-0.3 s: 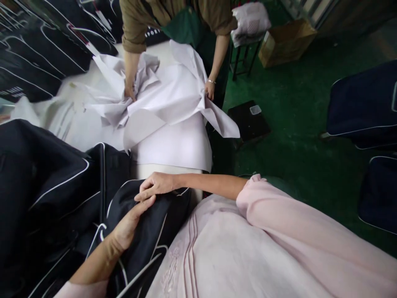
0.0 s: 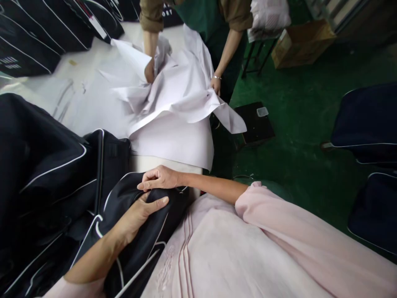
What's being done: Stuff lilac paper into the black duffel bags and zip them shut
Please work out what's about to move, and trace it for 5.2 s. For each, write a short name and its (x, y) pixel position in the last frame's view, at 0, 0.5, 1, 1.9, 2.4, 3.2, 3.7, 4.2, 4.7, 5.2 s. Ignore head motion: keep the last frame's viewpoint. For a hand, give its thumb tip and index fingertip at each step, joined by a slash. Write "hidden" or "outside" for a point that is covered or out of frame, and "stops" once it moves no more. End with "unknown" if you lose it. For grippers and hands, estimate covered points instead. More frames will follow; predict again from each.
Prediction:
black duffel bag with white piping: (136, 236) (134, 234) (131, 233) (130, 244) (129, 255) (132, 243) (130, 237) (118, 246) (131, 250) (128, 258)
left hand: (170, 197)/(168, 190) (157, 203)/(159, 194) (147, 201)/(149, 195) (155, 209)/(159, 196) (140, 227)/(156, 203) (141, 242)/(148, 245) (159, 196)/(165, 187) (113, 250)/(121, 227) (157, 218)/(159, 218) (118, 220)/(132, 210)
right hand: (138, 190)/(145, 190) (129, 192)/(138, 192) (135, 181)/(145, 182) (137, 181)/(147, 185) (133, 183)/(144, 189) (124, 195)/(135, 196) (139, 179)/(145, 180) (155, 167)/(156, 165) (160, 168)/(158, 168) (160, 166)/(158, 166)

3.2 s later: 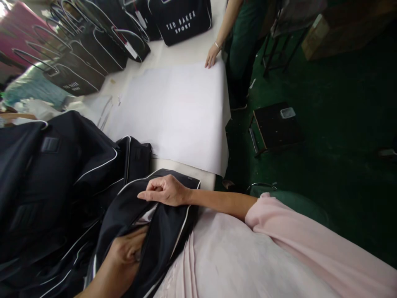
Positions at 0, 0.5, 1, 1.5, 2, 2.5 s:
black duffel bag with white piping: (146, 240) (144, 234) (136, 240) (146, 246) (143, 253) (118, 278)
left hand: (153, 241)/(159, 245) (170, 200)/(177, 192) (131, 244)/(138, 224) (167, 222)/(169, 221) (135, 219)/(147, 211) outside
right hand: (141, 197)/(151, 198) (155, 183)/(160, 183) (170, 172)/(171, 170) (174, 173)/(173, 173) (174, 172)/(172, 171) (136, 253)/(141, 248)

